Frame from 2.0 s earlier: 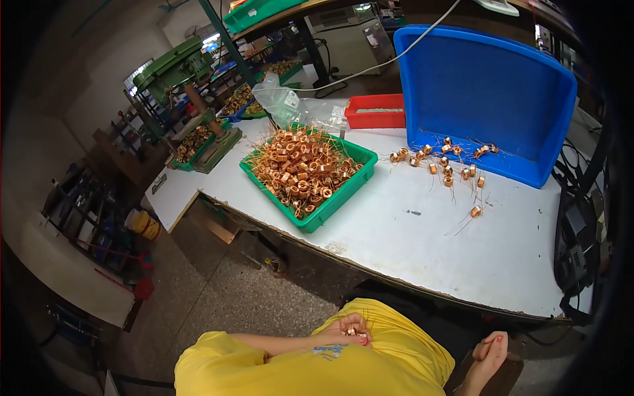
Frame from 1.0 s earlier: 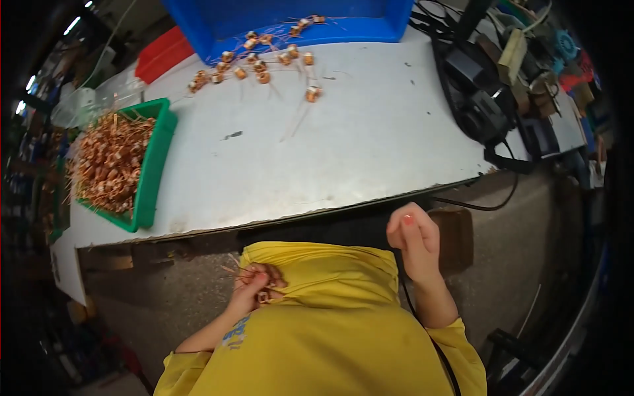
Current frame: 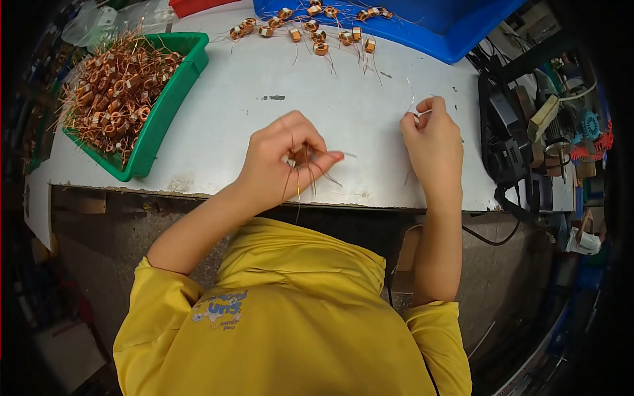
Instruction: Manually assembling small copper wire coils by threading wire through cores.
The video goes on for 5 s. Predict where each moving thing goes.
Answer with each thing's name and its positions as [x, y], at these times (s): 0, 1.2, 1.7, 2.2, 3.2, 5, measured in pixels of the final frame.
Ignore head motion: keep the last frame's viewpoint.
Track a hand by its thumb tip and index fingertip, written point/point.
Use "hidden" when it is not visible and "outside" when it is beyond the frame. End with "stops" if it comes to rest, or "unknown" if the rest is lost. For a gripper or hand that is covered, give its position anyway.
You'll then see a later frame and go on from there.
bunch of copper coils: [300, 156] [174, 74] hidden hidden hidden hidden
copper wire coil: [415, 119] [406, 146] [412, 149] [397, 216] [381, 205] [405, 237]
left hand: [329, 159]/[320, 155] [194, 14]/[209, 20] unknown
right hand: [415, 121]/[424, 118] [416, 146]/[420, 143] [420, 152]/[423, 148] [408, 215]/[416, 198] [372, 245]/[392, 157] [391, 230]/[374, 229]

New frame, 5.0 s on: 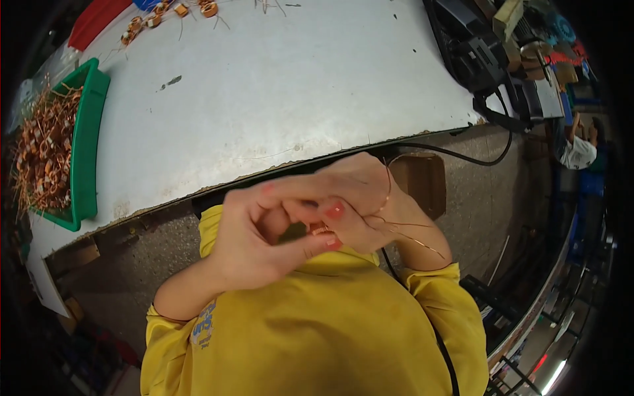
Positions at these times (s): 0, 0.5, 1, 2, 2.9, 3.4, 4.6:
copper wire coil: [321, 231] [284, 261] [243, 300] [187, 204] [245, 205] [244, 210] [260, 248]
copper wire coil: outside outside outside [291, 168] [307, 197] [302, 207] [274, 254]
left hand: [325, 239]/[317, 222] [279, 278]/[265, 242] [290, 329]/[270, 329] [217, 208]/[235, 152] [277, 211]/[289, 169] [278, 223]/[284, 189] [294, 275]/[282, 238]
right hand: [308, 216]/[292, 213] [533, 138]/[534, 137] outside [260, 214]/[251, 150] [306, 246]/[305, 114] [297, 266]/[277, 117] [521, 101]/[515, 105]

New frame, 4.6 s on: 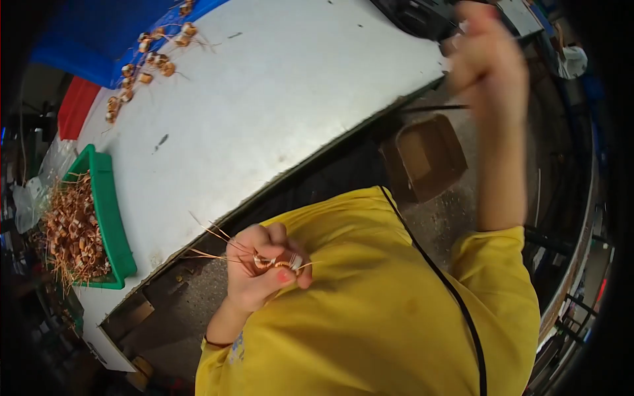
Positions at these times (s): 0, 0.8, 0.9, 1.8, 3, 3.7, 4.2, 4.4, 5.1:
copper wire coil: [263, 261] [199, 318] hidden hidden [205, 253] [216, 258] [225, 257] [222, 257] [259, 264]
copper wire coil: [289, 262] hidden hidden hidden hidden [249, 246] [257, 246] [257, 242] [279, 265]
copper wire coil: hidden hidden hidden [229, 101] [281, 239] [291, 236] [294, 232] [293, 227] [318, 255]
left hand: [295, 276]/[279, 250] [238, 340]/[244, 333] [243, 373]/[251, 360] [146, 354]/[148, 320] [234, 265]/[230, 241] [249, 266]/[240, 244] [253, 262]/[255, 243] [253, 257]/[252, 240] [308, 270]/[282, 261]
right hand: [461, 46]/[452, 54] [147, 42]/[148, 23] [159, 45]/[150, 23] [101, 253]/[80, 237] [252, 277]/[206, 188] [266, 303]/[207, 193] [261, 280]/[232, 184] [262, 267]/[238, 204] [289, 226]/[287, 242]

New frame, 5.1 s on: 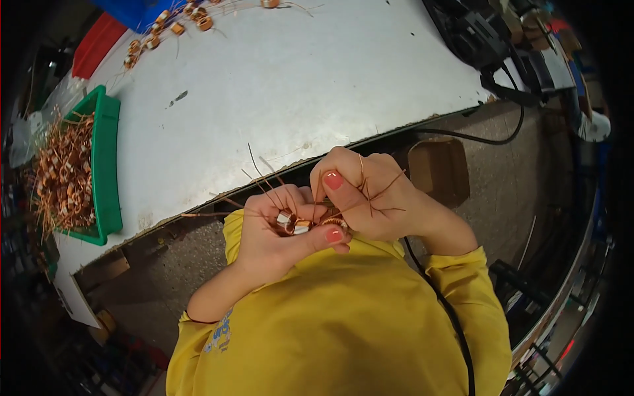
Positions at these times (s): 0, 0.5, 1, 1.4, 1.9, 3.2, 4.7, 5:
copper wire coil: [286, 220] [264, 219] [262, 295] [166, 146] [134, 188] [175, 321] [235, 223] [245, 224]
copper wire coil: [334, 227] [289, 222] [284, 293] [175, 138] hidden hidden hidden hidden
copper wire coil: [270, 3] [270, 3] [270, 3] [270, 3] hidden [270, 184] [266, 190] [276, 195]
left hand: [338, 234]/[312, 221] [288, 239]/[272, 214] [314, 310]/[299, 300] [198, 127]/[184, 137] [100, 141]/[125, 148] [145, 295]/[177, 244] [235, 190]/[243, 157] [248, 199]/[254, 176]
right hand: [332, 183]/[326, 200] [527, 76]/[511, 74] [489, 211]/[447, 234] [288, 65]/[272, 86] [290, 8]/outside [143, 356]/[117, 351] [254, 203]/[243, 128] [274, 201]/[283, 115]

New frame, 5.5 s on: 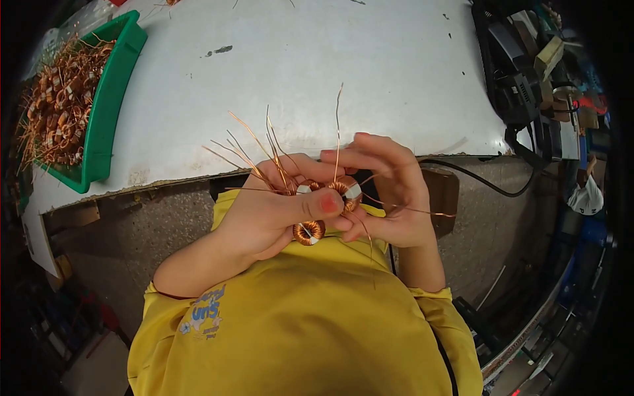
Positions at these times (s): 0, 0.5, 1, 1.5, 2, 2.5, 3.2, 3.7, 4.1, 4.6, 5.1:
copper wire coil: [345, 193] [357, 202] [360, 230] [348, 238] [325, 252] [285, 237] hidden hidden hidden hidden hidden
left hand: [332, 200]/[339, 178] [348, 223]/[351, 195] [352, 244]/[356, 219] [360, 266]/[362, 240] [319, 265]/[319, 246] [298, 255]/[296, 235] [298, 317]/[302, 299] [176, 339]/[166, 323] unknown
right hand: [336, 235]/[360, 132] [369, 251]/[401, 131] [355, 200]/[338, 185] [525, 186]/[521, 192] [486, 185]/[471, 195] [431, 145]/[422, 152] [503, 226]/[496, 252] [495, 241]/[483, 258] [494, 228]/[475, 244] [482, 220]/[462, 237] [551, 280]/[541, 285]

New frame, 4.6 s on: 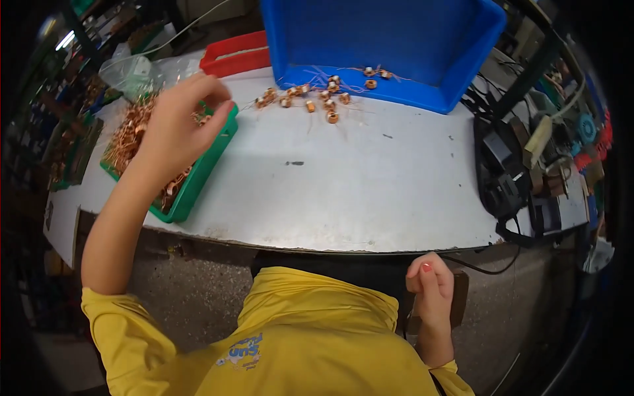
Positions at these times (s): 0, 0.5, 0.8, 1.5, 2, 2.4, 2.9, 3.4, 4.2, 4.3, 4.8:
copper wire coil: hidden hidden hidden hidden [388, 251] [386, 249] [398, 252] [396, 263] [397, 259] [394, 271] [417, 280]
left hand: [217, 109]/[219, 97] [424, 126]/[411, 112] [479, 149]/[471, 138] [513, 122]/[517, 105] [376, 249]/[384, 230] [378, 246]/[390, 234] [392, 251]/[399, 239] [388, 266]/[392, 252] [390, 268]/[392, 256] [392, 273]/[393, 260] [409, 293]/[411, 276]
right hand: [422, 266]/[411, 277] [519, 313]/[510, 320] [522, 327]/[512, 334] [503, 309]/[497, 311] [392, 265]/[403, 240] [384, 266]/[407, 219] [395, 266]/[423, 222] [384, 290]/[393, 224] [381, 259]/[379, 233] [391, 255]/[384, 240] [431, 268]/[427, 267]

